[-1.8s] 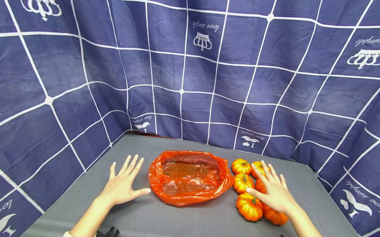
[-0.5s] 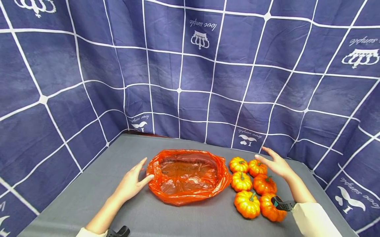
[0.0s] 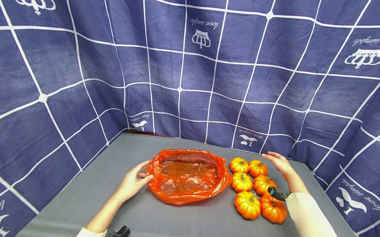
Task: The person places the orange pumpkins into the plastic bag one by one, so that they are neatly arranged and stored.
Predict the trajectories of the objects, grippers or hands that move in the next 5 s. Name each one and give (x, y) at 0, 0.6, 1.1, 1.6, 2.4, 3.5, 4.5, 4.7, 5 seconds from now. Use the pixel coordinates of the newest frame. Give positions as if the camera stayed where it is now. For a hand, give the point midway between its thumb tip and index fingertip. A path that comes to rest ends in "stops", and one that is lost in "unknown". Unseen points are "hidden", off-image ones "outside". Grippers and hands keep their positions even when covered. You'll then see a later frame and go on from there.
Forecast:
small orange pumpkin: (257, 169) (257, 169) (257, 168) (258, 167) (257, 155) (236, 147) (212, 154) (206, 157) (197, 161)
right hand: (266, 155) (262, 164) (259, 168) (260, 166) (259, 153) (238, 145) (213, 152) (207, 155) (197, 159)

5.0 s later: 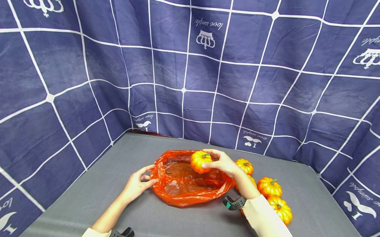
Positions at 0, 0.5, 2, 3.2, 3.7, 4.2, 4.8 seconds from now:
small orange pumpkin: (201, 162) (188, 164) (173, 167) stops
right hand: (201, 159) (187, 162) (170, 166) (171, 165) (178, 165) (188, 168) (209, 174)

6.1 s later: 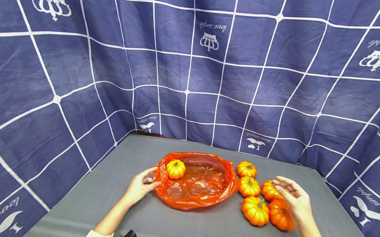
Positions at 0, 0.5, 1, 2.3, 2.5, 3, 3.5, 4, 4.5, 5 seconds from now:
small orange pumpkin: (271, 191) (271, 191) (271, 191) (271, 191) (273, 190) (274, 189) (274, 183) (268, 178) (254, 172) (243, 170)
right hand: (277, 185) (286, 190) (287, 192) (282, 194) (277, 191) (280, 191) (278, 183) (272, 177) (259, 171) (248, 170)

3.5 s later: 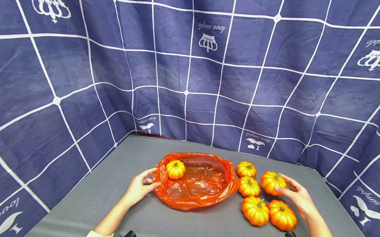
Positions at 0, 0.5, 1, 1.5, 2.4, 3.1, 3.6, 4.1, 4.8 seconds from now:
small orange pumpkin: (273, 183) (267, 178) (253, 171) (242, 170) (218, 169) (202, 170) (198, 169) (196, 167) (194, 168)
right hand: (278, 182) (272, 177) (259, 171) (247, 170) (221, 168) (203, 169) (200, 168) (198, 166) (194, 168)

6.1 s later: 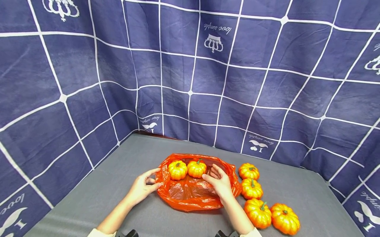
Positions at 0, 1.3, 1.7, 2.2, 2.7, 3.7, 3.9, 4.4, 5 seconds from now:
right hand: (207, 172) (243, 190) (260, 194) (283, 203) (296, 208) unknown

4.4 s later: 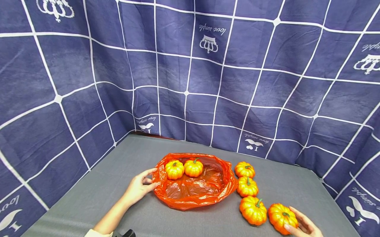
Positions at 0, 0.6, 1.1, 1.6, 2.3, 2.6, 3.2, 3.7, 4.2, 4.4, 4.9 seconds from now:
small orange pumpkin: (283, 219) (283, 219) (283, 218) (282, 210) (270, 193) (262, 187) (240, 181) (224, 176) (212, 172) (209, 170) (207, 168)
right hand: (289, 220) (289, 219) (289, 218) (287, 210) (276, 193) (268, 188) (245, 180) (228, 175) (215, 171) (212, 170) (210, 167)

